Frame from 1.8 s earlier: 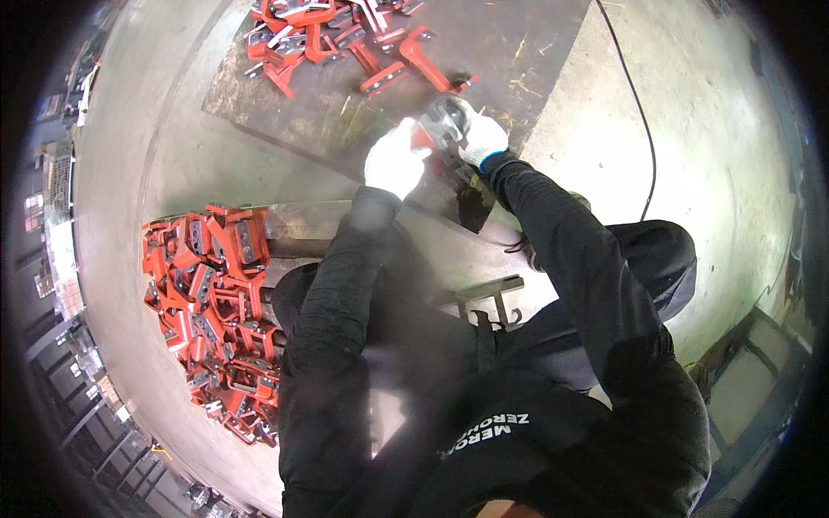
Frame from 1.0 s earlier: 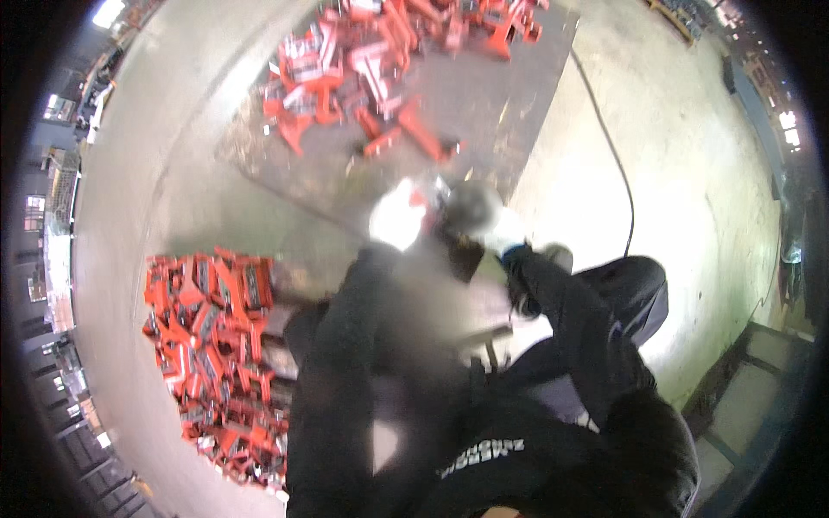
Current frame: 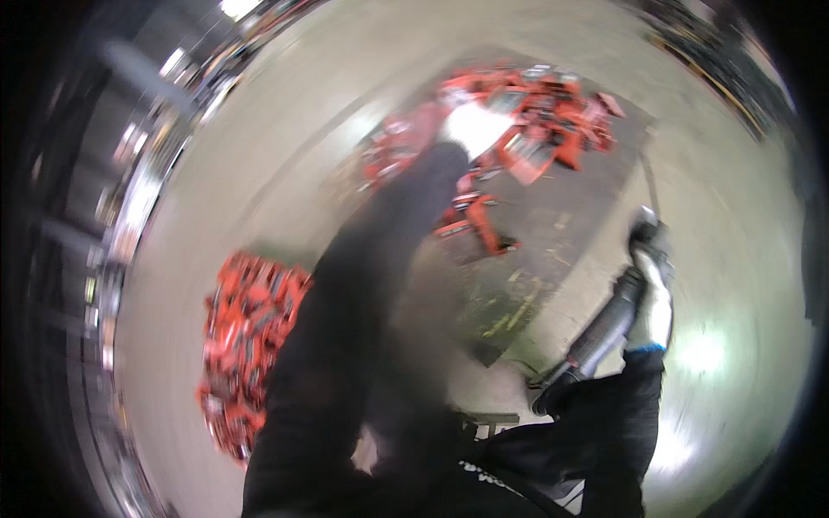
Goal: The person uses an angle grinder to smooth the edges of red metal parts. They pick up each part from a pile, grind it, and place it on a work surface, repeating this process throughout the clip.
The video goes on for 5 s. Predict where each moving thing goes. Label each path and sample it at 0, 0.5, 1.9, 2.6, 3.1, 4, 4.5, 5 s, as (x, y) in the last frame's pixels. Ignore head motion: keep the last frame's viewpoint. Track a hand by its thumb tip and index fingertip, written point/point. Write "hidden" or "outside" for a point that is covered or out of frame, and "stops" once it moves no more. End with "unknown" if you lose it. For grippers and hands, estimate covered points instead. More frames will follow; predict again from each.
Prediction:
black angle grinder: (622, 300) (626, 295) (566, 307) (552, 301) (557, 307) (540, 321) stops
red metal bracket: (461, 101) (489, 65) stops
red metal bracket: hidden hidden (246, 377) (441, 237) (479, 247) (465, 233) (471, 238) (470, 243)
left hand: (501, 121)/(493, 118) (348, 292)/(342, 283) (248, 391)/(239, 387) (424, 260)/(416, 227) (467, 269)/(460, 245) (452, 252)/(444, 235) (462, 255)/(452, 229) (459, 257)/(453, 234)
right hand: (644, 258)/(639, 259) (645, 246)/(636, 238) (557, 276)/(571, 262) (544, 270)/(578, 244) (549, 282)/(575, 250) (531, 291)/(536, 273) (523, 300)/(547, 262) (522, 301)/(544, 261)

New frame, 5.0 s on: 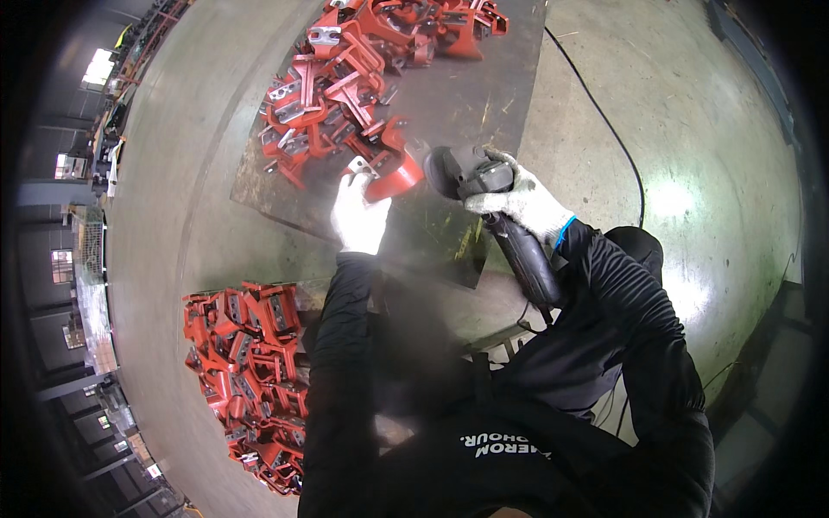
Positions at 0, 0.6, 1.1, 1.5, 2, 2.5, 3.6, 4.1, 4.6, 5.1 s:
black angle grinder: (501, 221) (501, 217) (503, 223) (504, 225) (512, 226) (506, 206) (481, 178) (468, 177) (467, 172) (475, 175)
red metal bracket: (392, 175) (401, 183) (398, 183) (390, 178) (389, 168) (423, 219) (464, 207) (469, 209) (450, 198) (451, 199)
left hand: (388, 193)/(371, 174) (399, 198)/(382, 178) (394, 200)/(380, 180) (388, 195)/(374, 175) (379, 189)/(362, 171) (407, 202)/(400, 191) (426, 197)/(448, 190) (431, 197)/(451, 192) (420, 198)/(435, 185) (415, 197)/(437, 186)
right hand: (474, 207)/(479, 157) (477, 204)/(482, 154) (480, 211)/(479, 157) (478, 208)/(481, 164) (487, 199)/(482, 181) (476, 185)/(498, 139) (475, 197)/(477, 141) (468, 202)/(471, 144) (470, 206)/(471, 146) (474, 197)/(471, 142)

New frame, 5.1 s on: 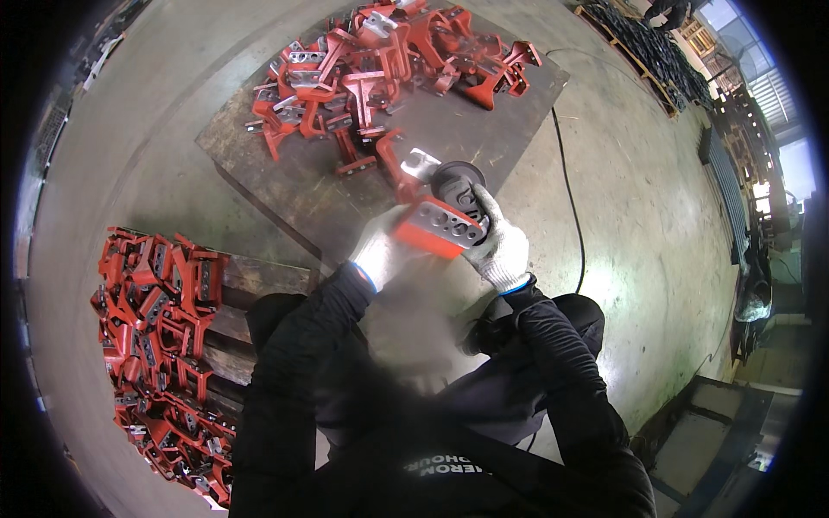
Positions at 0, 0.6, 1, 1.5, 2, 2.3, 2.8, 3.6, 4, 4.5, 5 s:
black angle grinder: (469, 210) (462, 207) (490, 218) (457, 241) (467, 253) (472, 263) (469, 247) (455, 235) (463, 240) (476, 228) (461, 255)
red metal bracket: (435, 224) (435, 227) (397, 207) (372, 208) (383, 208) (383, 201) (382, 191) (379, 189) (367, 183) (370, 196) (374, 215)
left hand: (403, 210)/(425, 207) (401, 209)/(421, 208) (368, 188)/(367, 184) (361, 190)/(339, 180) (361, 184)/(361, 181) (352, 182)/(366, 182) (359, 189)/(373, 186) (363, 190)/(377, 185) (342, 177)/(359, 181) (346, 181)/(366, 184) (369, 222)/(351, 206)
right hand: (459, 229)/(478, 180) (460, 232)/(474, 182) (466, 233)/(503, 182) (440, 261)/(464, 202) (452, 244)/(476, 196) (456, 246)/(474, 203) (446, 241)/(476, 191) (434, 252)/(464, 199) (443, 257)/(470, 199) (452, 246)/(484, 191) (445, 263)/(466, 220)

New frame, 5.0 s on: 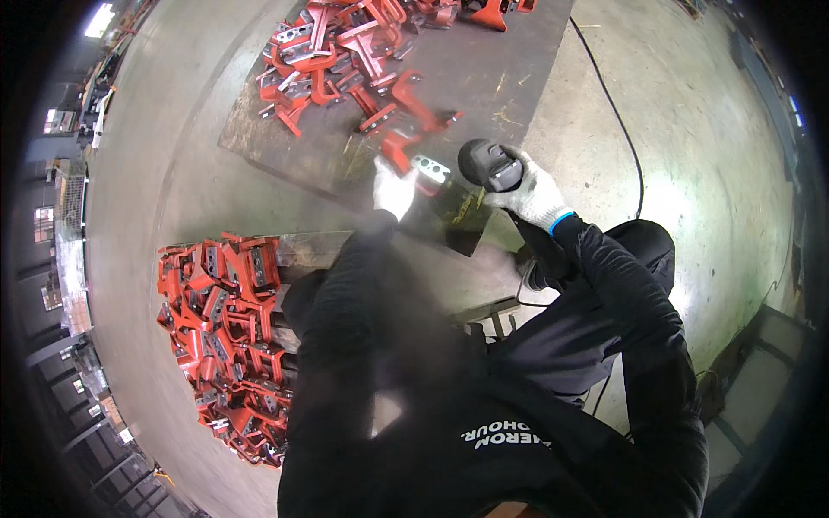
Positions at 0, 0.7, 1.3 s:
black angle grinder: (506, 185) (459, 192) (473, 230)
red metal bracket: (412, 162) (409, 181) (411, 172)
left hand: (408, 169)/(387, 158) (401, 190)/(389, 169) (402, 184)/(391, 164)
right hand: (490, 196)/(505, 147) (420, 166)/(427, 147) (448, 205)/(455, 194)

